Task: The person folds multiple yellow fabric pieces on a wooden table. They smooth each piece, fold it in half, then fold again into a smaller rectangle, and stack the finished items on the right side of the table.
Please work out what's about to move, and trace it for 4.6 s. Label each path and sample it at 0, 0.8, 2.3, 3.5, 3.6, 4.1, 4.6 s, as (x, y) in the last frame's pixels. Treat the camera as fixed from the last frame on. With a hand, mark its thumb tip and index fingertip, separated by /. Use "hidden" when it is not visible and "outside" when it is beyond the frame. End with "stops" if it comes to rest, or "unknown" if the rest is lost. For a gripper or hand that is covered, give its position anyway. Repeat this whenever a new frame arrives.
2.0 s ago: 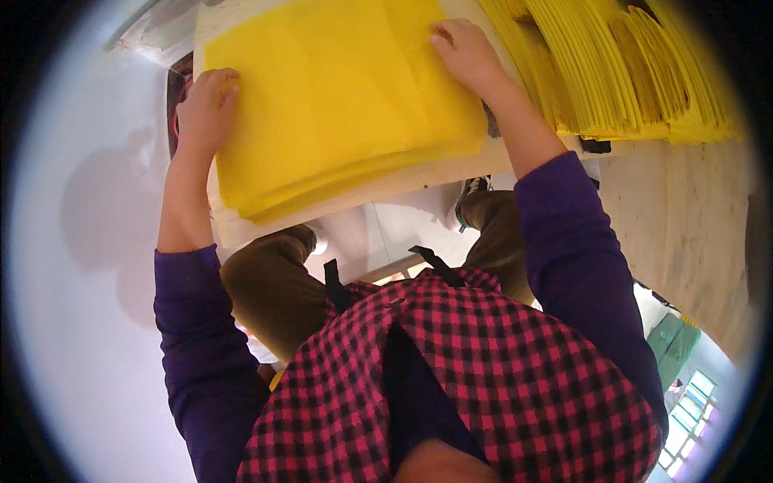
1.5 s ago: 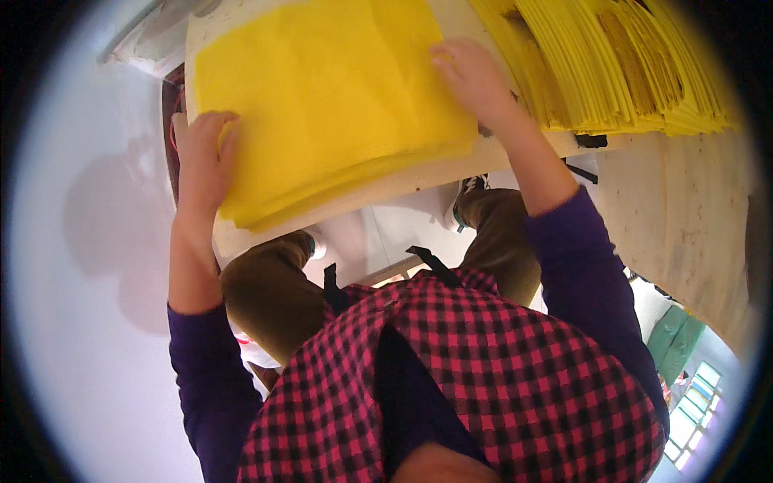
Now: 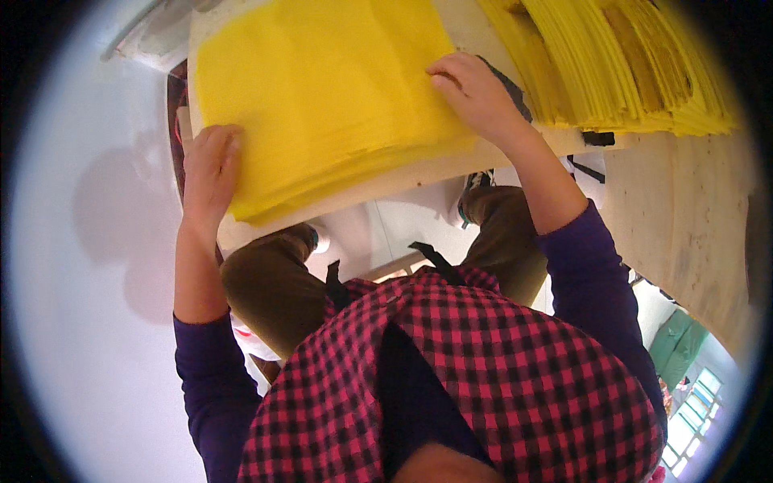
left hand: (233, 131)/(234, 121) (222, 136)/(226, 127) (238, 173)/(234, 147) (237, 175)/(234, 150) (237, 175)/(234, 150) (236, 176)/(233, 151) (236, 167)/(232, 137)
right hand: (437, 67)/(436, 59) (437, 58)/(437, 50) (455, 92)/(455, 85) (451, 102)/(453, 95) (452, 101)/(452, 94) (452, 100)/(454, 95) (476, 124)/(482, 100)

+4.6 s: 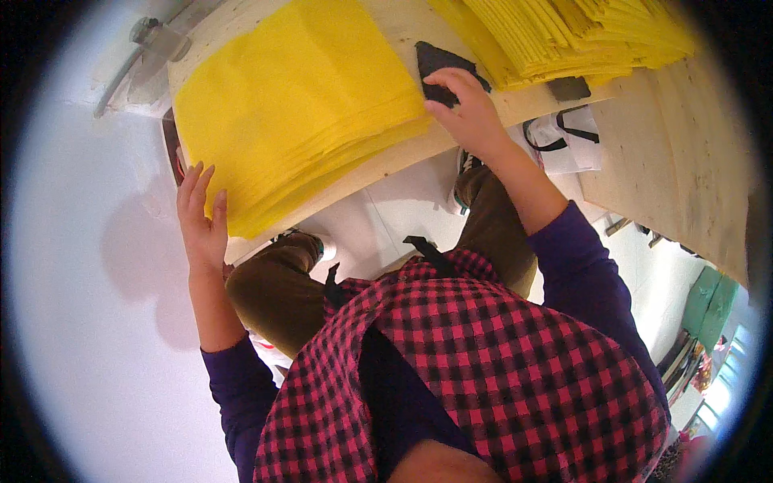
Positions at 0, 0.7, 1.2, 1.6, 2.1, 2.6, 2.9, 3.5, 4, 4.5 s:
left hand: (222, 191)/(213, 166) (362, 131)/(361, 95) (359, 129)/(361, 100) (358, 128)/(360, 102) (363, 133)/(361, 101) (359, 123)/(360, 101) (354, 118)/(358, 101) (361, 129)/(357, 102) (354, 117)/(352, 101) (365, 126)/(359, 102)
right hand: (429, 106)/(430, 81) (423, 128)/(429, 99) (415, 120)/(422, 93) (407, 118)/(414, 90) (404, 108)/(413, 82) (397, 101)/(408, 72) (408, 113)/(412, 77) (390, 100)/(403, 67) (405, 103)/(412, 67) (390, 102)/(404, 66)

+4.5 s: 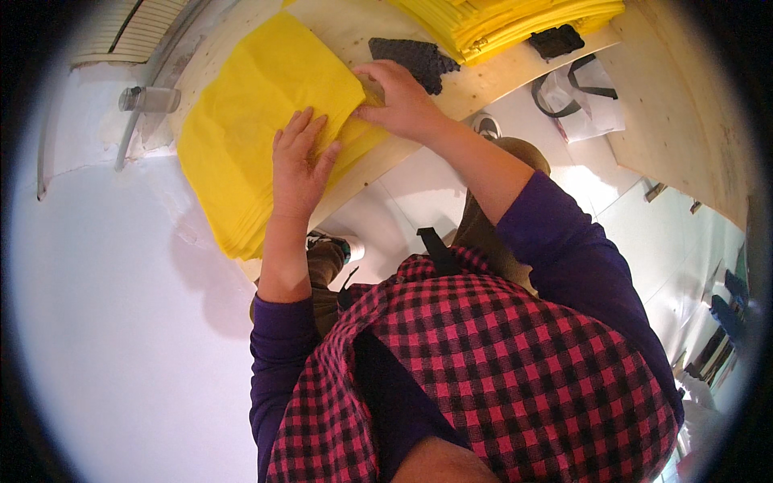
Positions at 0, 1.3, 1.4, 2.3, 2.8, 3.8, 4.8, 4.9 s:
bunch of yellow fabric sheets: (265, 122) (266, 122) (266, 123) (261, 125) (261, 124) (258, 125) (252, 126) (250, 129)
left hand: (333, 143)/(323, 120) (333, 142)/(323, 119) (331, 142)/(322, 119) (316, 135)/(313, 121) (318, 135)/(312, 119) (321, 139)/(314, 118) (336, 144)/(321, 113) (333, 143)/(321, 112)
right hand: (353, 112)/(358, 71) (354, 108)/(358, 71) (352, 106)/(357, 70) (371, 106)/(362, 65) (369, 112)/(361, 70) (357, 97)/(355, 61) (356, 96)/(343, 92) (357, 96)/(343, 89)

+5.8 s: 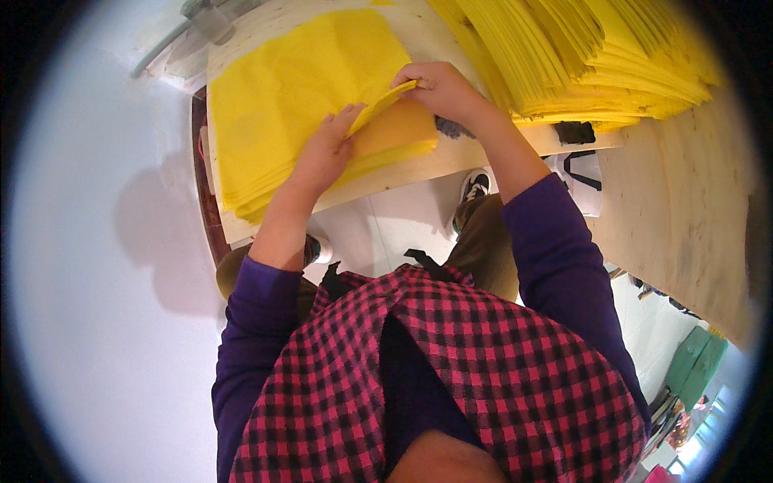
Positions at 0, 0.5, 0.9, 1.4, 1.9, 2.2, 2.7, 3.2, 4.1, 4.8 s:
bunch of yellow fabric sheets: (304, 92) (309, 95) (302, 91) (302, 91) (302, 93) (306, 98) (307, 100) (295, 81) (285, 50) (299, 83)
left hand: (348, 141)/(360, 107) (346, 144)/(359, 108) (332, 150)/(341, 116) (285, 172)/(293, 136) (238, 190)/(247, 156) (236, 195)/(248, 163) (230, 193)/(236, 164) (204, 149)/(208, 143) (173, 98)/(186, 95) (200, 131)/(206, 129)
right hand: (407, 98)/(395, 85) (408, 105)/(401, 94) (397, 89)/(395, 81) (401, 87)/(400, 78) (414, 99)/(408, 93) (425, 113)/(412, 106) (435, 115)/(414, 102) (413, 66)/(416, 60) (397, 5)/(399, 9) (404, 53)/(408, 56)

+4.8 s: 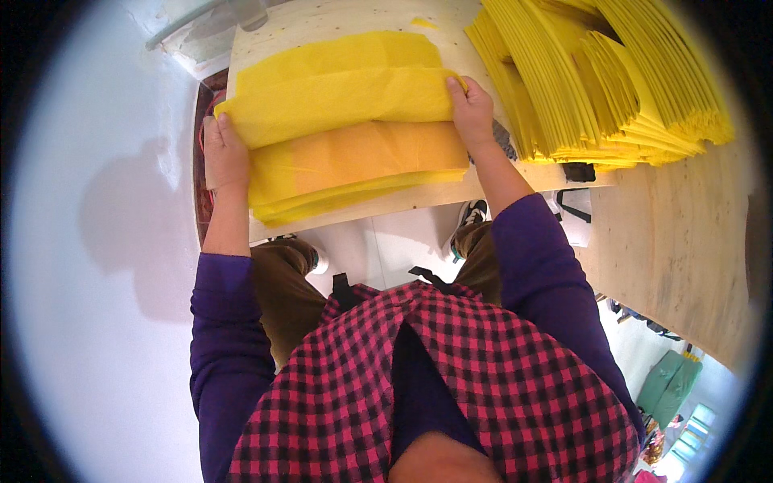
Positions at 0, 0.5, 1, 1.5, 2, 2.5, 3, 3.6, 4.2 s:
left hand: (223, 116)/(227, 117) (229, 135)/(228, 135) (240, 150)/(238, 165) (247, 152)/(242, 166) (246, 151)/(242, 165) (243, 150)/(239, 165) (241, 149)/(241, 159) (240, 146)/(238, 155) (239, 142)/(237, 153)
right hand: (446, 79)/(446, 82) (441, 92)/(444, 95) (438, 98)/(444, 103) (437, 97)/(447, 97) (286, 165)/(290, 118) (404, 99)/(423, 72) (453, 97)/(469, 91) (319, 127)/(325, 86) (353, 118)/(372, 83)

